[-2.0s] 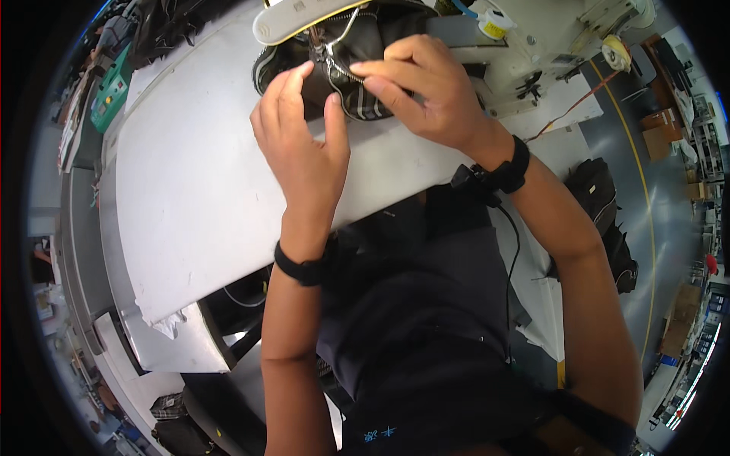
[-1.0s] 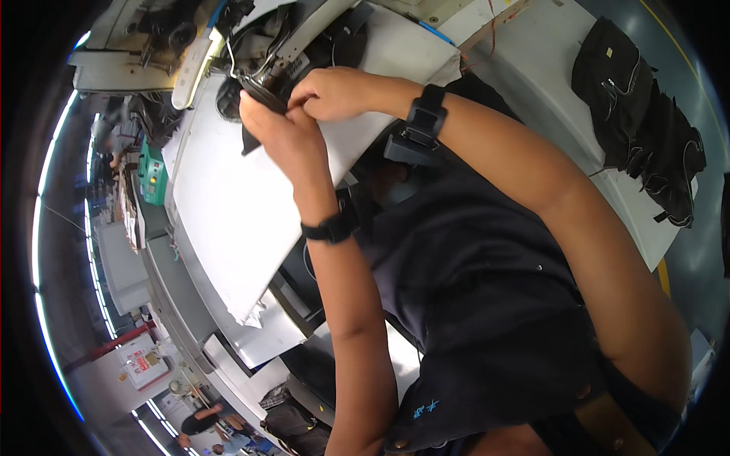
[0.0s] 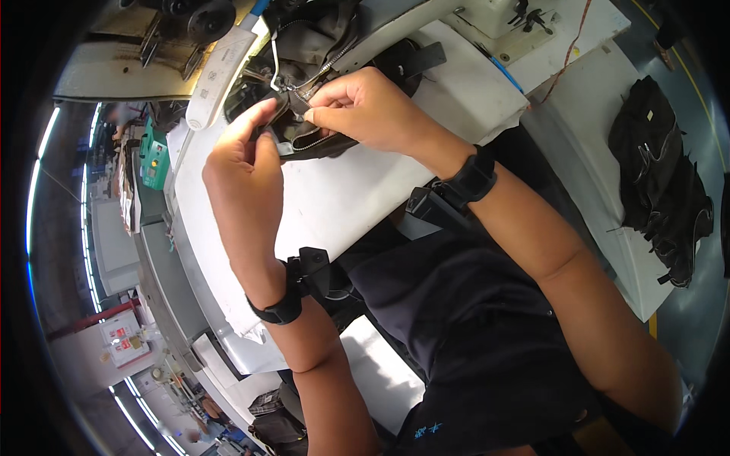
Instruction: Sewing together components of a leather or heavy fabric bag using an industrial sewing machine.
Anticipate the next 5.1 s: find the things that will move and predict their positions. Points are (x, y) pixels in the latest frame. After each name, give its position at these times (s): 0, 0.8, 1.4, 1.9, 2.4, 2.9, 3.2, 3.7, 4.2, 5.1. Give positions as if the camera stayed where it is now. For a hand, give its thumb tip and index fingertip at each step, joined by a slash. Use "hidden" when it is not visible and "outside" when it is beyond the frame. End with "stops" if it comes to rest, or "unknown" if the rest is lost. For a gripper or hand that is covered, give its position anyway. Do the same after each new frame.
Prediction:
left hand: (262, 134)/(270, 104) (263, 98)/(265, 92) (287, 115)/(286, 102) (297, 122)/(294, 102) (304, 118)/(300, 102) (306, 115)/(301, 101) (304, 118)/(299, 101) (309, 122)/(300, 100) (307, 128)/(296, 111) (299, 132)/(294, 100)
right hand: (306, 121)/(310, 128) (293, 108)/(322, 137) (301, 110)/(330, 135) (304, 110)/(324, 134) (315, 118)/(323, 133) (317, 111)/(329, 134) (314, 114)/(329, 137) (312, 114)/(333, 136) (311, 118)/(307, 127) (313, 112)/(320, 131)

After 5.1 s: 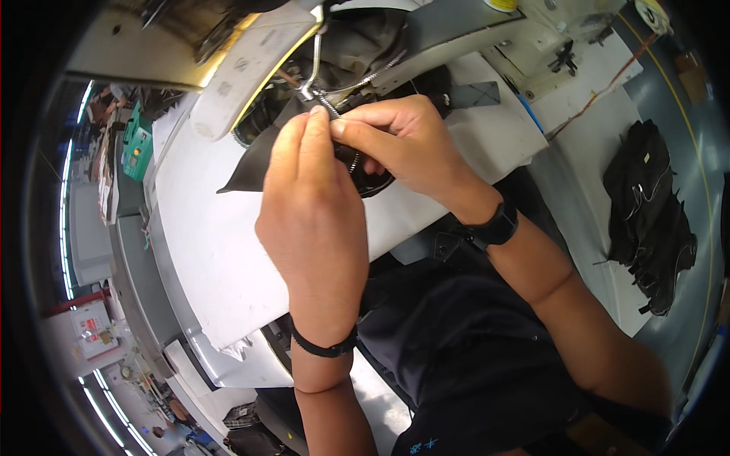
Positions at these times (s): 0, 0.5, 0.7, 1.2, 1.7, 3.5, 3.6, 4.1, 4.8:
dark zippered bag with plaid lining: (331, 114) (332, 112) (332, 105) (333, 112) (331, 111) (342, 127) (343, 127) (333, 124) (331, 126)
left hand: (318, 149)/(319, 111) (315, 129)/(312, 112) (309, 135)/(315, 113) (326, 157)/(320, 112) (328, 154)/(316, 107) (313, 127)/(309, 119) (314, 126)/(310, 118) (326, 135)/(315, 113) (236, 139)/(227, 123)
right hand: (337, 128)/(340, 150) (338, 128)/(344, 154) (330, 128)/(326, 143) (337, 127)/(330, 144) (335, 122)/(324, 141) (324, 71)/(349, 73) (322, 69)/(348, 72) (347, 129)/(350, 122) (363, 146)/(367, 143)

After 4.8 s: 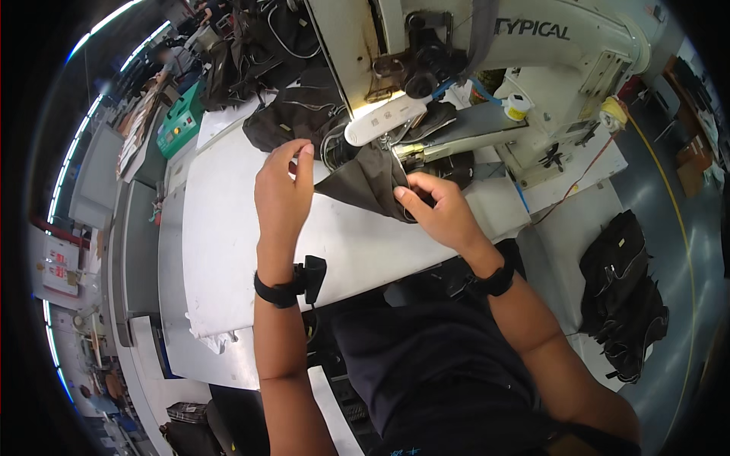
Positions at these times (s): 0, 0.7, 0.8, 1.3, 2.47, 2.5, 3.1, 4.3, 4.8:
dark zippered bag with plaid lining: (382, 173) (394, 174) (394, 176) (396, 197) (391, 160) (391, 160) (379, 155) (400, 195) (396, 198)
dark fabric bag piece with strap: (291, 117) (262, 176) (246, 173) outside hidden hidden hidden hidden hidden
left hand: (310, 156)/(305, 141) (252, 217)/(245, 203) (220, 203)/(217, 193) (165, 4)/(160, 1) (340, 198)/(324, 184) (344, 193)/(329, 181) (304, 150)/(288, 146) (390, 202)/(391, 191) (410, 234)/(408, 226)
right hand: (402, 193)/(403, 193) (420, 198)/(417, 191) (417, 200)/(415, 193) (412, 213)/(409, 205) (384, 200)/(389, 201) (385, 199)/(390, 201) (379, 191)/(386, 190) (417, 232)/(413, 216) (422, 218)/(411, 218)

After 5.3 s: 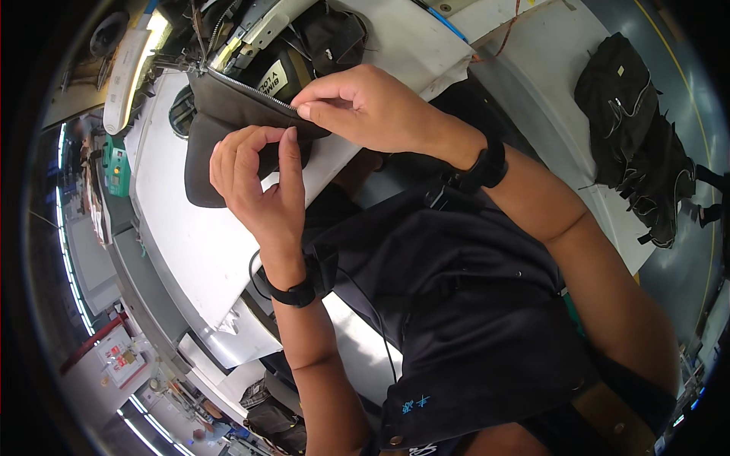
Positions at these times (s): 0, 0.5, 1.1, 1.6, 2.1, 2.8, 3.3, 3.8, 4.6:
dark zippered bag with plaid lining: (262, 112) (263, 111) (262, 111) (255, 109) (281, 118) (257, 115) (239, 106) (229, 111) (230, 118)
right hand: (304, 115)/(299, 110) (308, 116)/(300, 106) (310, 117)/(304, 108) (306, 130)/(303, 112) (307, 127)/(308, 114) (277, 138)/(296, 133) (267, 145)/(285, 145) (254, 162)/(269, 160) (252, 128)/(262, 141)

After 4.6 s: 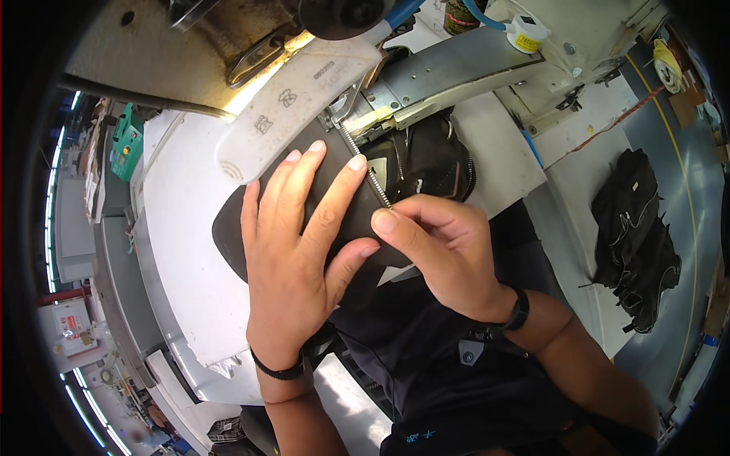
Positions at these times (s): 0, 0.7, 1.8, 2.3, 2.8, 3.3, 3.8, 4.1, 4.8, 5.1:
dark zippered bag with plaid lining: (348, 194) (336, 183) (348, 169) (345, 156) (347, 155) (347, 156) (353, 168) (365, 183) (371, 186) (373, 181)
left hand: (381, 244)/(355, 166) (343, 191)/(336, 155) (332, 181)/(332, 154) (330, 182)/(314, 142) (325, 184)/(294, 138) (327, 174)/(306, 134) (330, 168)/(319, 131) (339, 173)/(323, 131) (375, 208)/(327, 134) (375, 205)/(321, 133)
right hand: (380, 220)/(378, 233) (354, 166)/(352, 185) (358, 160)/(353, 173) (340, 152)/(339, 165) (356, 178)/(375, 186) (379, 180)/(386, 177) (399, 206)/(410, 183) (391, 247)/(402, 228) (408, 236)/(414, 231) (397, 257)/(401, 232)

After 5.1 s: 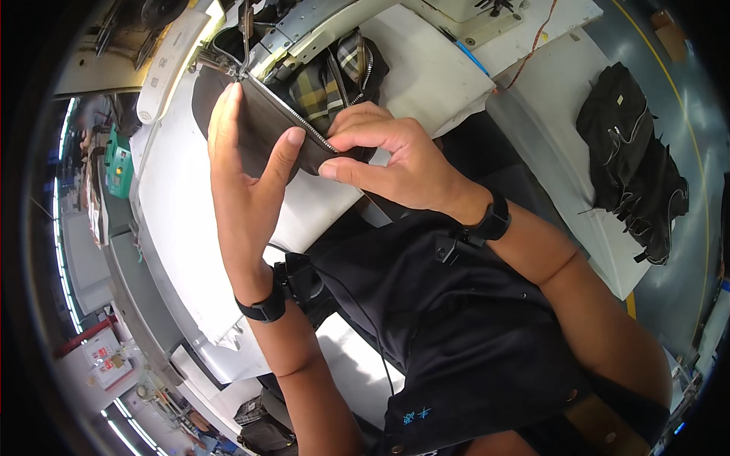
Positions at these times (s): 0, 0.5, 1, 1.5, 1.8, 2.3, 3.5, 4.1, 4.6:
dark zippered bag with plaid lining: (291, 114) (287, 113) (277, 115) (282, 117) (275, 111) (270, 101) (268, 94) (273, 97) (260, 92)
right hand: (330, 179)/(329, 155) (322, 170)/(336, 167) (321, 173)/(330, 182) (318, 171)/(319, 174) (302, 152)/(309, 160) (290, 134)/(291, 144) (264, 94)/(274, 121) (293, 108)/(292, 96) (288, 92)/(278, 80)

